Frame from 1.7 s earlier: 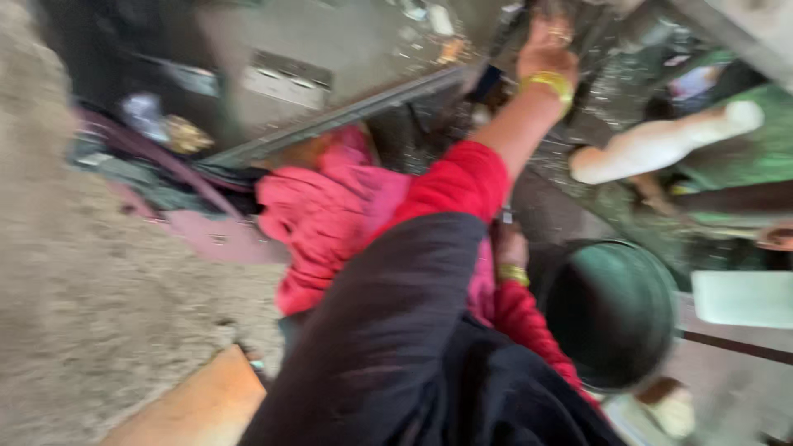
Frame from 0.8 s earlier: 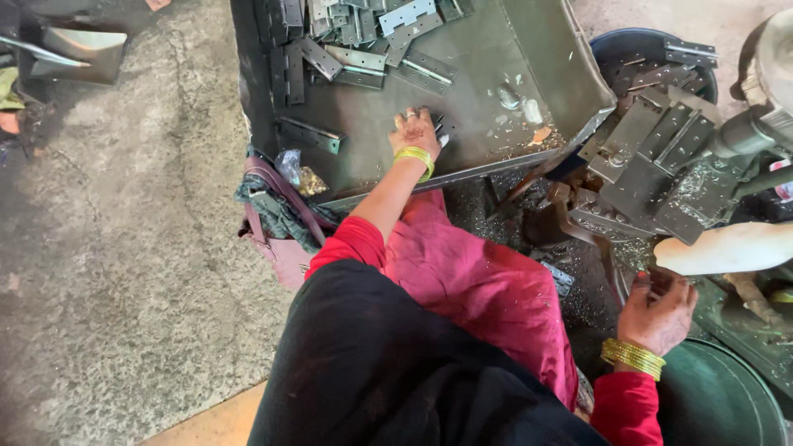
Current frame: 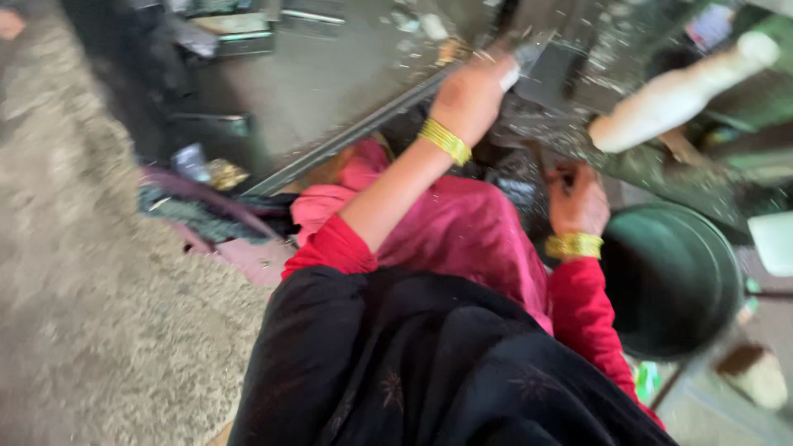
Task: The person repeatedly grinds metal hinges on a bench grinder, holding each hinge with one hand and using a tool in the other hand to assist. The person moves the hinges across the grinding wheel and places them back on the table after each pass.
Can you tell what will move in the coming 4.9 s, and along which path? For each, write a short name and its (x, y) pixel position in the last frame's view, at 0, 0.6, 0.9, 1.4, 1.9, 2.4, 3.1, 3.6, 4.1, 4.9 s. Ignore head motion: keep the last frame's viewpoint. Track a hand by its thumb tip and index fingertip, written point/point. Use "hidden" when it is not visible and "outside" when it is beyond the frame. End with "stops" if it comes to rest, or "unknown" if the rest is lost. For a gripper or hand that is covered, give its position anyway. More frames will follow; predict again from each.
bent metal lever handle: (545, 171) (550, 181) (529, 201) (531, 203) (533, 203) (536, 203) (566, 181) (532, 204) (538, 201) (553, 186)
steel butt hinge: (518, 59) (560, 68) (554, 68) (553, 53) (557, 35) (561, 17) (566, 56) (566, 52) (567, 44) (572, 41)
left hand: (484, 81)/(502, 52) (545, 114)/(555, 87) (533, 101)/(531, 104) (552, 86)/(546, 91) (558, 68)/(552, 65) (562, 56)/(558, 41) (578, 71)/(580, 51) (546, 95)/(538, 97) (553, 93)/(546, 96) (559, 60)/(563, 51)
right hand: (554, 173)/(564, 169) (541, 184)/(555, 175) (522, 206)/(531, 207) (522, 202)/(535, 205) (522, 205)/(535, 209) (527, 208)/(541, 208) (553, 180)/(576, 166) (525, 201)/(536, 206) (526, 206)/(538, 208) (538, 201)/(553, 205)

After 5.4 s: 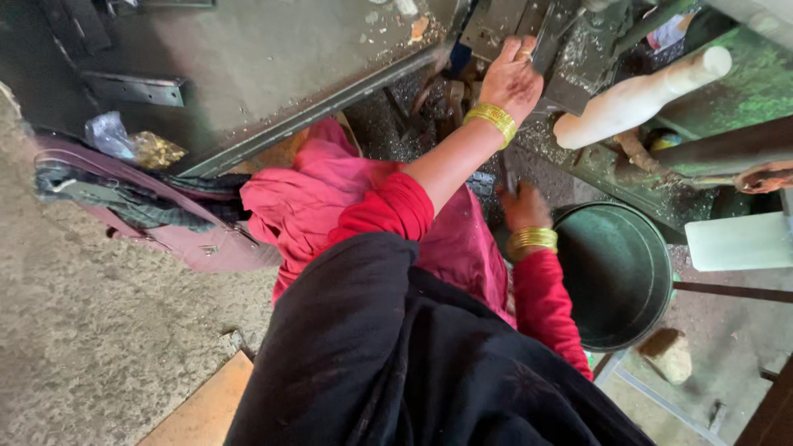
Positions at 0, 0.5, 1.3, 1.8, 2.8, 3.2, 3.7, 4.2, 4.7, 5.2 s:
bent metal lever handle: (509, 181) (498, 192) (505, 182) (544, 180) (526, 169) (517, 170) (496, 195) (501, 191) (515, 185) (507, 193)
steel butt hinge: (543, 37) (550, 19) (522, 4) hidden hidden hidden hidden hidden hidden hidden
steel butt hinge: hidden hidden hidden (318, 12) (397, 31) (523, 74) (534, 59) (536, 44) (546, 21) (546, 4)
left hand: (529, 37)/(526, 27) (510, 39)/(497, 38) (491, 41)/(500, 16) (299, 21)/(298, 9) (374, 40)/(371, 22) (505, 105)/(505, 104) (503, 75)/(495, 68) (514, 82)/(511, 75) (529, 66)/(521, 68) (531, 49)/(530, 37)
right hand: (499, 194)/(511, 197) (491, 194)/(501, 198) (508, 195)/(519, 188) (581, 161)/(588, 153) (541, 158)/(557, 147) (520, 162)/(541, 151) (488, 201)/(503, 201) (495, 201)/(513, 195) (499, 204)/(516, 195) (498, 203)/(511, 203)

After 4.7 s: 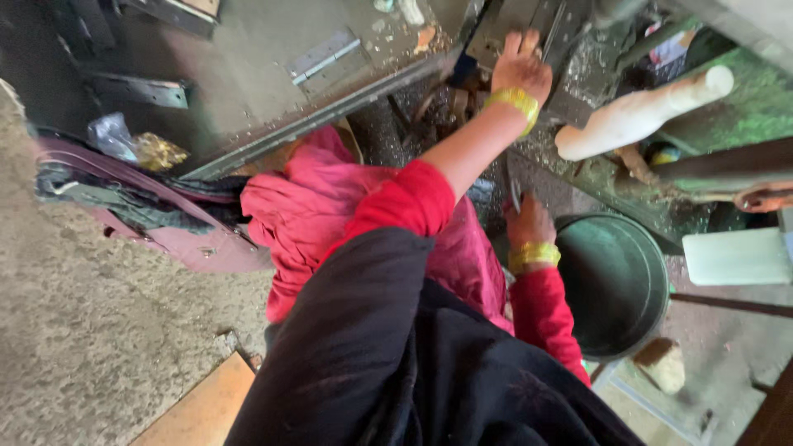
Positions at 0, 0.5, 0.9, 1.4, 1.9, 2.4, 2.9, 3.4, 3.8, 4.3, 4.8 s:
bent metal lever handle: (515, 195) (507, 202) (515, 193) (530, 184) (515, 193) (513, 195) (496, 204) (494, 207) (515, 184) (522, 183) (523, 186)
steel butt hinge: (551, 35) (552, 18) (548, 41) (577, 57) (539, 58) (548, 45) (550, 31) (551, 18) hidden hidden hidden
steel butt hinge: (327, 62) (327, 62) (327, 62) (327, 62) (327, 62) (327, 62) (327, 62) (327, 62) (327, 62) (350, 56) (533, 64)
left hand: (533, 78)/(524, 79) (536, 62)/(535, 49) (520, 87)/(524, 61) (570, 77)/(577, 57) (515, 109)/(515, 97) (527, 88)/(521, 90) (534, 72)/(530, 64) (545, 42)/(543, 23) (395, 59)/(388, 43) (351, 75)/(336, 41) (506, 86)/(509, 66)
right hand: (499, 214)/(516, 205) (498, 213)/(511, 212) (508, 201)/(537, 189) (526, 181)/(546, 170) (501, 205)/(520, 194) (499, 210)/(513, 206) (496, 212)/(512, 204) (482, 211)/(499, 210) (522, 190)/(542, 177) (534, 184)/(546, 177) (518, 186)/(536, 174)

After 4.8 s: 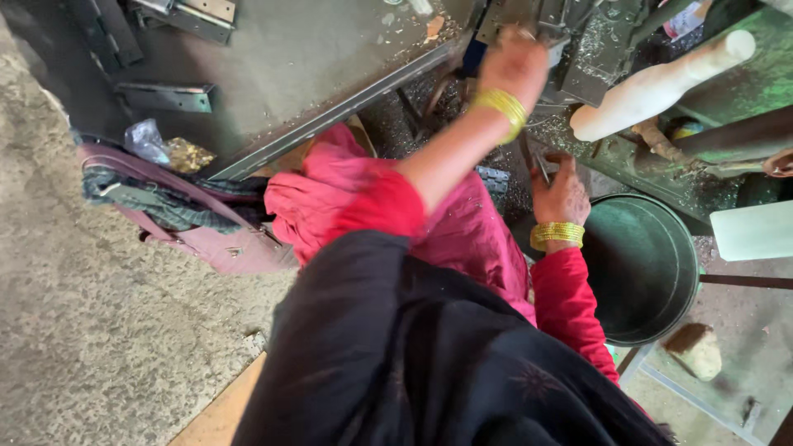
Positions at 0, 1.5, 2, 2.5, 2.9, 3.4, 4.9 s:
bent metal lever handle: (540, 170) (514, 190) (516, 192) (523, 185) (508, 189) (528, 163) (528, 175)
steel butt hinge: (545, 45) (553, 27) (553, 17) (551, 7) (547, 18) (540, 68) (547, 33)
left hand: (517, 71)/(520, 51) (545, 63)/(541, 52) (548, 36)/(546, 21) (537, 52)/(538, 34) (532, 53)/(544, 23) (535, 94)/(552, 85) (519, 88)/(520, 83)
right hand: (535, 170)/(552, 157) (508, 197)/(519, 197) (501, 196)/(520, 198) (512, 194)/(529, 192) (494, 197)/(506, 191) (517, 170)/(536, 161) (515, 189)/(528, 185)

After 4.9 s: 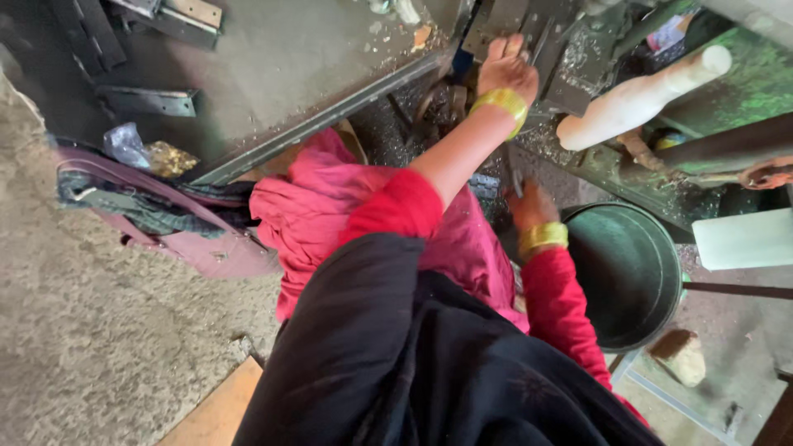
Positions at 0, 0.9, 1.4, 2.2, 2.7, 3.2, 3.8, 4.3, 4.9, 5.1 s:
bent metal lever handle: (517, 183) (517, 190) (516, 193) (526, 177) (526, 177) (520, 177) (495, 196) (497, 199) (511, 187) (494, 201)
steel butt hinge: (535, 43) (542, 16) (550, 10) hidden hidden hidden hidden hidden hidden hidden
steel butt hinge: (147, 102) (147, 102) (147, 102) (142, 101) (295, 64) (522, 59) (533, 45) (530, 46) (540, 24) (544, 17)
left hand: (508, 97)/(509, 92) (526, 59)/(525, 42) (526, 38)/(528, 7) (219, 92)/(206, 80) (284, 78)/(272, 51) (515, 87)/(511, 65) (512, 83)/(511, 75) (511, 81)/(516, 67) (523, 66)/(527, 48) (530, 49)/(533, 28)
right hand: (504, 196)/(517, 193) (505, 205)/(512, 205) (502, 202)/(518, 203) (564, 146)/(580, 141) (553, 164)/(563, 154) (527, 177)/(539, 165) (487, 200)/(495, 199) (488, 202)/(499, 204) (496, 200)/(509, 205) (490, 204)/(504, 207)

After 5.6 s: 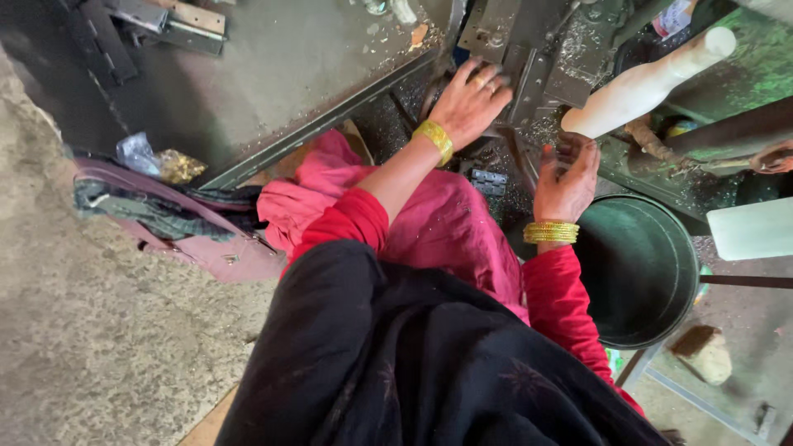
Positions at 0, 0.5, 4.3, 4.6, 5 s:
steel butt hinge: (527, 84) (521, 42) hidden hidden hidden
left hand: (506, 98)/(518, 84) (517, 80)/(509, 74) unknown
right hand: (547, 148)/(573, 138) (515, 168)/(533, 159) (585, 188)/(588, 179) (580, 190)/(580, 180) (558, 174)/(560, 167)

